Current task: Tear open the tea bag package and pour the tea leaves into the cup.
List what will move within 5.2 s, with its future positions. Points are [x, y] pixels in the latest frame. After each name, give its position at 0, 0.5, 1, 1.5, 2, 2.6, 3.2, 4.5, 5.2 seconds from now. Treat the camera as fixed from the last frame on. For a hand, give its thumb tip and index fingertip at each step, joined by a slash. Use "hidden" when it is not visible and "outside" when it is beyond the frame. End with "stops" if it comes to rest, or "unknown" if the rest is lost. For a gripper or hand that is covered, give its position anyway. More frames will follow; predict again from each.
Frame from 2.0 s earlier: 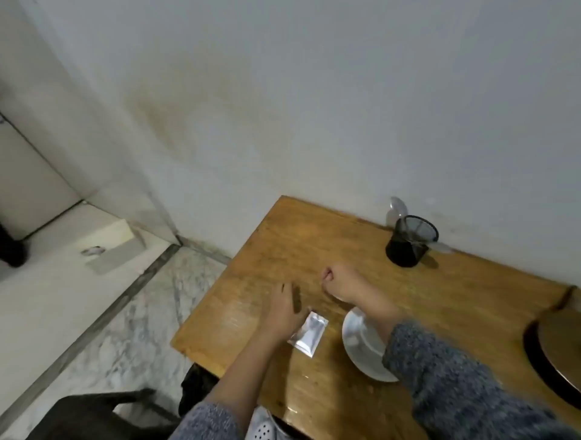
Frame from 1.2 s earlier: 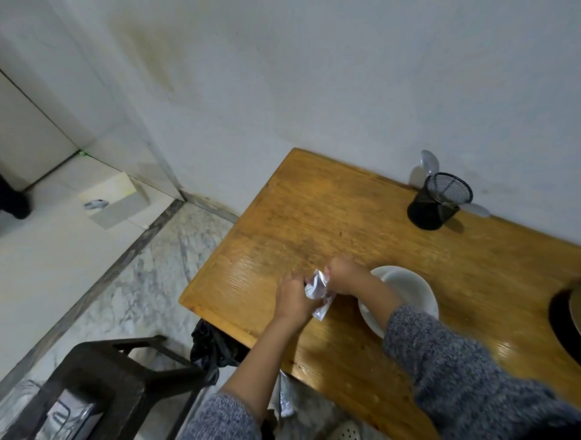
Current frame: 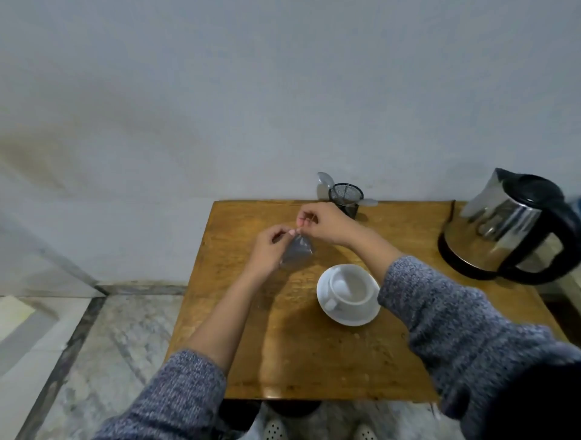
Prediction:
silver foil tea packet: [297, 249] [308, 242] [278, 228] [241, 232] [236, 254] [330, 234] [369, 261] [353, 272] [350, 274]
narrow silver foil strip: hidden hidden hidden [276, 279] [277, 311] stops
left hand: [294, 232]/[300, 233] [305, 222]/[311, 230] [273, 216]/[279, 227] [233, 215]/[240, 221] [227, 237]/[235, 241] [320, 218]/[326, 219] [364, 258]/[368, 236] [342, 273]/[342, 270] [340, 274]/[341, 270]
right hand: [299, 231]/[297, 229] [316, 222]/[307, 226] [292, 238]/[288, 241] [282, 267]/[274, 267] [277, 306]/[273, 292] [333, 249]/[334, 248] [381, 258]/[381, 256] [357, 269]/[362, 276] [356, 273]/[363, 280]

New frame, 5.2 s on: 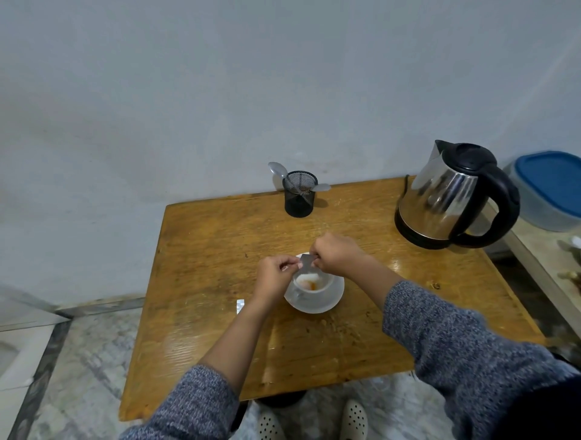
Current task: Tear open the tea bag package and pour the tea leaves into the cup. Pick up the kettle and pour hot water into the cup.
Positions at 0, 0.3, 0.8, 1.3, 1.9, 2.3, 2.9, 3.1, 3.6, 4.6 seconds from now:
silver foil tea packet: [308, 263] [309, 263] [311, 263] [290, 252] [239, 295] [243, 313] stops
steel kettle with black handle: [450, 196] [450, 196] [450, 196] [450, 196] [450, 196] [450, 196] [450, 196] [450, 196] [439, 198] [434, 172]
left hand: [299, 264]/[300, 260] [298, 263]/[298, 259] [301, 261]/[299, 258] [281, 257]/[285, 259] [230, 305]/[232, 294] [233, 319]/[236, 307] [261, 296]/[262, 283] [296, 283]/[301, 277] [297, 292]/[301, 293] [299, 285]/[301, 281]
right hand: [315, 260]/[322, 267] [315, 262]/[320, 266] [322, 259]/[324, 264] [300, 251]/[299, 247] [249, 297]/[247, 286] [257, 317]/[249, 306] [313, 218]/[304, 214] [425, 154]/[416, 149] [527, 193]/[506, 195] [534, 153]/[512, 167]

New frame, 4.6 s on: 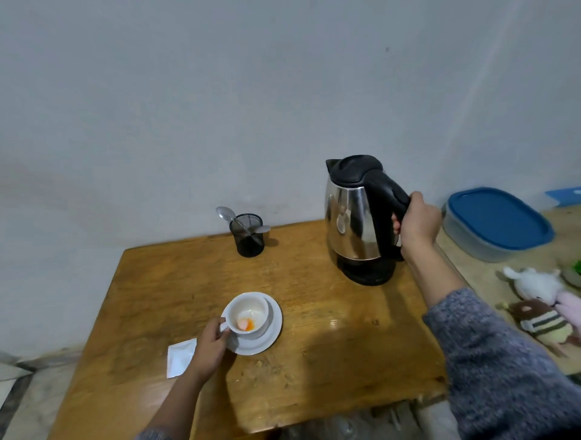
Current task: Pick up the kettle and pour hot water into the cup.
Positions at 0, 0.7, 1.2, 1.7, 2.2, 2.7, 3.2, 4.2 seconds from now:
steel kettle with black handle: [361, 211] [320, 293] [327, 303] [328, 298] [329, 297] [326, 295] [329, 296] [334, 298]
left hand: [232, 326]/[236, 322] [223, 325]/[229, 317] [222, 322]/[229, 311] stops
right hand: [413, 197]/[397, 209] [322, 248]/[326, 275] [298, 255]/[305, 280] [297, 250]/[307, 272] [300, 248]/[308, 271] [294, 246]/[303, 268] [297, 246]/[305, 267] [301, 249]/[309, 271]

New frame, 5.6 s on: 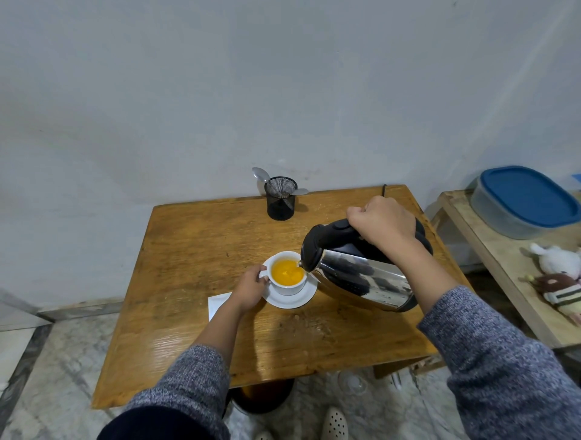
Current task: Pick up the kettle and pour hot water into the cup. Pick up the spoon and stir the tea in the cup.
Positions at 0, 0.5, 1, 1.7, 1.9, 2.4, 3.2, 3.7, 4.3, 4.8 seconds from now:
steel kettle with black handle: [362, 265] [362, 262] [362, 263] [373, 251] [391, 226] [418, 205] [406, 202] stops
right hand: [358, 207]/[368, 227] [357, 206]/[367, 225] [357, 206]/[366, 226] [427, 203]/[415, 221] [461, 202]/[447, 212] [483, 204]/[467, 207] [470, 202]/[453, 207] [451, 182]/[451, 180] [287, 179]/[281, 180] [275, 190]/[281, 189]

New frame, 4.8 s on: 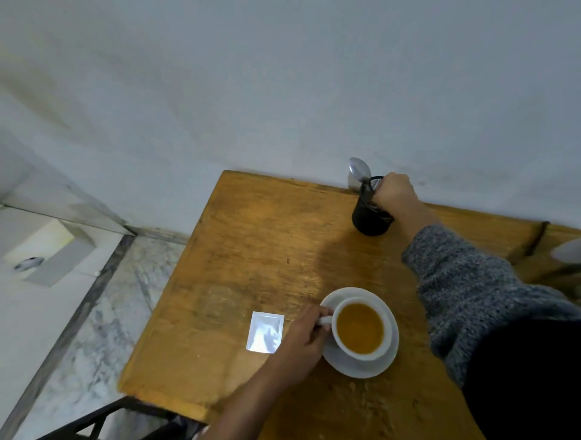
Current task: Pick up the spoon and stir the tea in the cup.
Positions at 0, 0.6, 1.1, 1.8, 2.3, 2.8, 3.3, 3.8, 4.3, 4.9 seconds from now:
metal spoon: [367, 182] [385, 167] [391, 310] [378, 343] [377, 345] [361, 339] [375, 352] [372, 328] [360, 338] [369, 346]
right hand: [375, 194]/[384, 193] [395, 178]/[390, 177] [414, 309]/[396, 300] [381, 329]/[381, 330] [374, 330]/[370, 334] [365, 322]/[361, 327] [373, 339]/[371, 337] [371, 312]/[369, 317] [359, 321]/[360, 329] [368, 326]/[366, 333]

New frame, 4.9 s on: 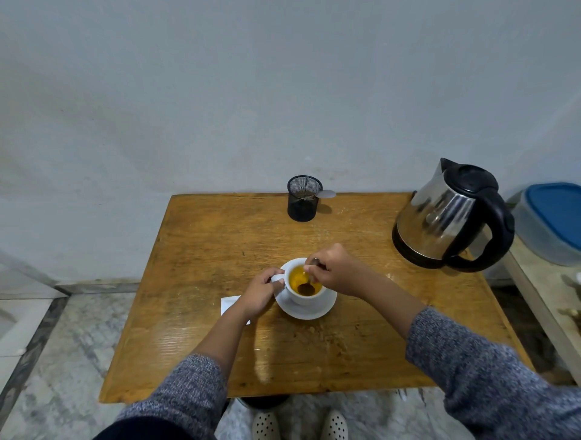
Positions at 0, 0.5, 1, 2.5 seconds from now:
metal spoon: [310, 278] [304, 268] [304, 278] [369, 240]
right hand: [306, 263]/[306, 271] [304, 257]/[309, 267] [303, 266]/[311, 278] [401, 246]/[395, 245]

